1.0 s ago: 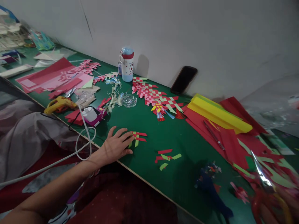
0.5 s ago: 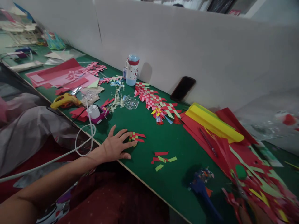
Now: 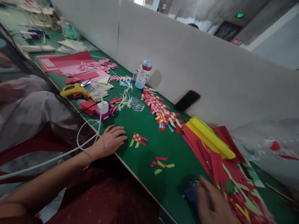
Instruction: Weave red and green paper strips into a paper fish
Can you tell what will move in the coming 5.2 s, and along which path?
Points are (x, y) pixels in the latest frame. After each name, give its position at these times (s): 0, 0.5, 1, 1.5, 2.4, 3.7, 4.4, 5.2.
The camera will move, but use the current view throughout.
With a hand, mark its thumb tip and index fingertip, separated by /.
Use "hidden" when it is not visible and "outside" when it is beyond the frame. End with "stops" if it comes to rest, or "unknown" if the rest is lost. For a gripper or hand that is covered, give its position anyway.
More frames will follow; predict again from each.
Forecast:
blue glue gun: (192, 192) (192, 192) (192, 192) (192, 192) (192, 192) (192, 192) (198, 199) hidden
bunch of red and green paper offcuts: (161, 165) (154, 164) (153, 164) (149, 161) hidden hidden hidden hidden
left hand: (123, 142)/(128, 140) (120, 141)/(125, 141) (124, 141)/(129, 142) (127, 145)/(132, 146) (125, 145)/(129, 142) (133, 143)/(136, 137) (151, 163)/(155, 154) (140, 110)/(143, 107)
right hand: (189, 185)/(191, 173) (146, 165)/(157, 152) (154, 164)/(150, 157) (154, 160)/(150, 163) (266, 223)/(263, 222) (250, 210)/(246, 208) (194, 207)/(199, 200) unknown

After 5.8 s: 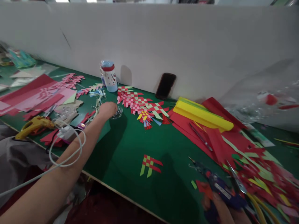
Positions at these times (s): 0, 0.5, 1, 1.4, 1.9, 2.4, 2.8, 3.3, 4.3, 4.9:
blue glue gun: hidden (221, 194) (199, 191) (180, 188) (176, 183) stops
left hand: (118, 110)/(116, 107) (117, 107)/(116, 106) (139, 137)/(138, 137) (150, 156)/(149, 155) (150, 159)/(150, 158) stops

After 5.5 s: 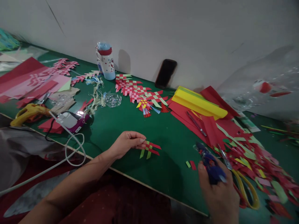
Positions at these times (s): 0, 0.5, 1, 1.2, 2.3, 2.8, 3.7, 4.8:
red and green woven paper fish: (148, 148) (148, 148) (148, 148) (148, 148) (155, 147) (160, 146) (158, 149) (132, 140)
blue glue gun: (211, 165) (200, 168) (202, 170) stops
left hand: (145, 139)/(145, 139) (142, 139)/(146, 141) (143, 139)/(147, 136) (142, 140)/(148, 135) (142, 139)/(149, 133) (143, 140)/(143, 133) (140, 152)/(142, 140) (143, 172)/(148, 157)
right hand: (199, 165)/(207, 159) (199, 174)/(205, 160) (173, 159)/(174, 147) (172, 158)/(172, 146) (152, 153)/(151, 146) (156, 150)/(154, 142) (146, 149)/(144, 146) (146, 141)/(145, 142)

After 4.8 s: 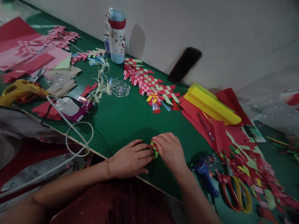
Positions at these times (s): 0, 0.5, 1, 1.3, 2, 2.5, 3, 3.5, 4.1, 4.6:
red and green woven paper fish: (154, 148) (153, 148) (153, 148) (154, 147) (156, 148) (156, 149) (160, 126) (165, 125) stops
left hand: (148, 172)/(155, 158) (148, 171)/(154, 157) (147, 171)/(152, 158) (148, 171)/(153, 159) (152, 141)/(153, 137) (150, 141)/(152, 140) (157, 122)/(156, 121) (159, 110)/(160, 106) unknown
right hand: (154, 140)/(152, 140) (153, 139)/(152, 141) (154, 142)/(151, 141) (157, 143)/(152, 140) (175, 146)/(171, 140) (179, 150)/(175, 144) (179, 148)/(176, 140) (171, 125)/(169, 120) stops

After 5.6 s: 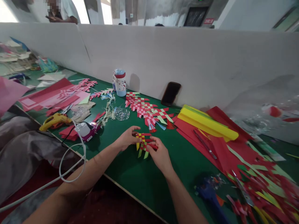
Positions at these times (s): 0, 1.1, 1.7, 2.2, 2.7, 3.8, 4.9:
red and green woven paper fish: (144, 147) (135, 134) (133, 137) (132, 136) (135, 135) (135, 135) (138, 136)
red and yellow woven paper fish: (142, 138) (132, 127) (131, 127) (131, 127) (132, 127) (132, 127) (135, 126)
left hand: (144, 140)/(140, 129) (121, 130)/(126, 121) (122, 134)/(129, 128) (122, 135)/(129, 128) (126, 135)/(127, 137) (148, 167)/(152, 165) (138, 139)/(139, 128)
right hand: (148, 145)/(149, 138) (149, 145)/(147, 139) (132, 145)/(131, 137) (131, 143)/(130, 136) (149, 155)/(146, 149) (158, 156)/(155, 151) (164, 152)/(164, 156)

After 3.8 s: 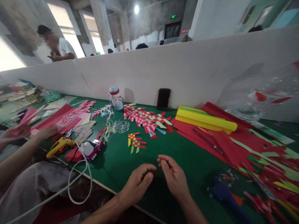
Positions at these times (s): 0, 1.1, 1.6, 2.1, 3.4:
left hand: (152, 175)/(157, 173) (140, 149)/(139, 137) (139, 144)/(138, 135) (132, 135)/(133, 129) (142, 162)/(140, 169)
right hand: (161, 161)/(158, 157) (165, 156)/(168, 160) (163, 157)/(163, 157) (164, 156)/(164, 156) (179, 153)/(178, 167)

